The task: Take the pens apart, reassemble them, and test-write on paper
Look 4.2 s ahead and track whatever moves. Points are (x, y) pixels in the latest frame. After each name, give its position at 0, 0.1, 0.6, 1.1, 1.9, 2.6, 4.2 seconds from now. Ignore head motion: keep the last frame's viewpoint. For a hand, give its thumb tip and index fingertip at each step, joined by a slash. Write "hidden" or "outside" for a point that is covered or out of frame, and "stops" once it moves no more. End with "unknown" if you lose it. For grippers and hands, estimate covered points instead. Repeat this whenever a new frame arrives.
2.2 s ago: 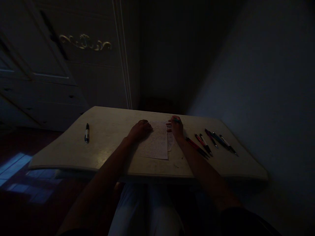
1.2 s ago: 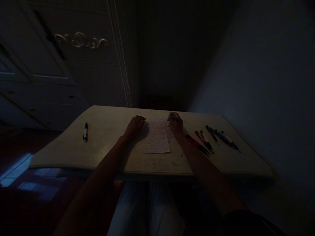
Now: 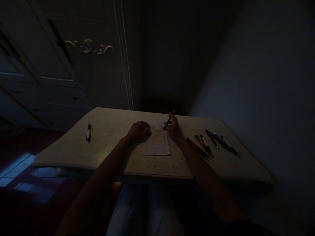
green pen: (169, 121) (168, 121) (166, 121) (171, 123) (169, 121) (167, 120) (214, 143)
black and white pen: (89, 133) (89, 133) (89, 133) (89, 133) (89, 133) (89, 133) (92, 126)
left hand: (150, 132)/(150, 128) (150, 132)/(150, 128) (150, 132)/(150, 129) (150, 131)/(150, 129) (147, 127)/(148, 126) (146, 125)/(146, 124) (96, 130)/(93, 129)
right hand: (167, 125)/(168, 112) (166, 124)/(165, 113) (164, 124)/(163, 118) (167, 121)/(167, 116) (168, 120)/(167, 116) (164, 122)/(164, 114) (164, 122)/(162, 123)

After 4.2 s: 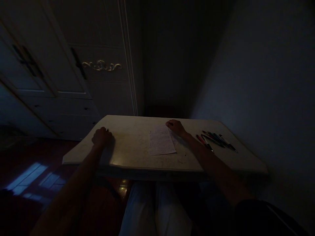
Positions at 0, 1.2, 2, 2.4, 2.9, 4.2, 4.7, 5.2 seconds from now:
black and white pen: (107, 130) (156, 120) (159, 124) (161, 125) (159, 125) (155, 122) (154, 123) (151, 122)
left hand: (109, 134)/(107, 133) (158, 123)/(159, 124) (159, 127)/(158, 122) (159, 126)/(159, 128) (160, 128)/(157, 120) (151, 118)/(149, 123) (152, 119)/(149, 122) (156, 124)/(154, 123)
right hand: (167, 124)/(165, 125) (157, 128)/(157, 130) (165, 119)/(168, 128) (166, 118)/(170, 127) (168, 118)/(169, 127) (162, 124)/(165, 122) (161, 125)/(162, 124) (160, 124)/(160, 125)

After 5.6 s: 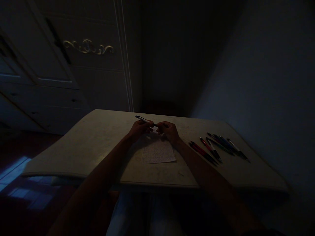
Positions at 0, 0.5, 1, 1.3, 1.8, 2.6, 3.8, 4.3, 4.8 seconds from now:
left hand: (153, 123)/(152, 123) (150, 122)/(149, 122) (150, 123)/(149, 121) (150, 123)/(147, 119) (149, 120)/(150, 122) (151, 122)/(153, 123) (144, 115)/(142, 127) (148, 119)/(146, 121) (148, 120)/(145, 117)
right hand: (157, 124)/(157, 126) (164, 124)/(163, 124) (175, 126)/(171, 125) (176, 125)/(172, 123) (176, 129)/(174, 129) (156, 130)/(155, 128) (158, 127)/(157, 131) (160, 126)/(158, 129) (160, 126)/(159, 129)

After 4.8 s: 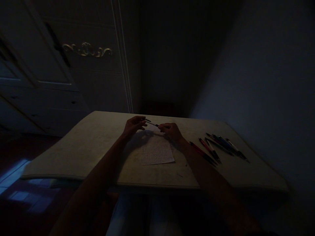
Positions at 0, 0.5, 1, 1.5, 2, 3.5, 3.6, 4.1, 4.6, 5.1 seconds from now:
black and white pen: (149, 123) (149, 123) (149, 124) (148, 126) (148, 126) (143, 127) (142, 127) (147, 130) stops
black pen grip section: (158, 127) (158, 127) (159, 127) (158, 127) (161, 126) (168, 128) stops
thin pen ink refill: hidden hidden hidden hidden hidden (160, 131) (159, 131) (156, 133) (155, 132) (154, 129)
left hand: (146, 121)/(144, 118) (141, 116)/(139, 120) (144, 121)/(142, 124) (142, 119)/(138, 128) (148, 124)/(145, 125) (142, 126)/(142, 126) (143, 128)/(142, 127) (150, 135)/(149, 133) (148, 132)/(147, 132) (146, 130)/(145, 130)
right hand: (159, 127)/(158, 130) (159, 127)/(158, 130) (160, 128)/(159, 130) (158, 129)/(157, 129) (161, 128)/(160, 128) (169, 129)/(165, 127) (168, 129)/(165, 128) (166, 130)/(163, 129) (167, 131)/(163, 129) (170, 129)/(167, 127)

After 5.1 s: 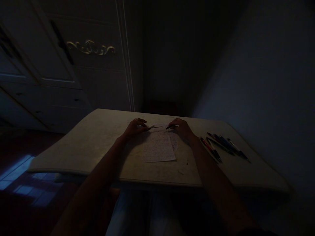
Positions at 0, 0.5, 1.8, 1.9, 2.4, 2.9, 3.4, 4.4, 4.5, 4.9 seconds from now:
black pen grip section: (170, 127) (169, 125) hidden hidden (177, 126) stops
left hand: (148, 128)/(147, 129) (149, 131)/(149, 131) (135, 125)/(136, 127) (136, 125)/(138, 127) (155, 135)/(156, 130) (153, 133)/(154, 133) (147, 125)/(147, 125) stops
right hand: (171, 127)/(168, 126) (171, 125)/(168, 122) (165, 120)/(172, 130) (166, 119)/(172, 130) (161, 130)/(159, 128) (160, 130)/(159, 132) (168, 123)/(166, 125) stops

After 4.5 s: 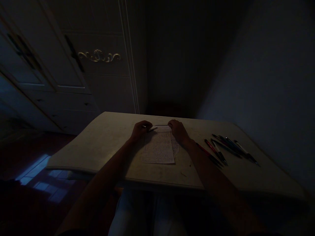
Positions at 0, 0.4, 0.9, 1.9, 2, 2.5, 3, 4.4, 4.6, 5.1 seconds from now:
black and white pen: (152, 130) (152, 130) (152, 130) (147, 127) (146, 126) (148, 126) (149, 127) (155, 129) stops
thin pen ink refill: (161, 125) (161, 125) (161, 126) (170, 121) (170, 122) (165, 126) (164, 126) stops
left hand: (152, 126)/(151, 127) (152, 126)/(151, 126) (154, 127)/(152, 126) (149, 128)/(149, 128) (148, 126)/(148, 126) (148, 127)/(149, 126) (149, 128)/(150, 127) (155, 131)/(158, 129) stops
right hand: (170, 125)/(167, 126) (169, 125)/(167, 126) (169, 125)/(167, 123) (177, 122)/(177, 119) (176, 123)/(176, 120) (173, 126)/(173, 122) (172, 126)/(171, 123) (163, 128)/(164, 125) (166, 125)/(166, 121) (177, 129)/(176, 129)

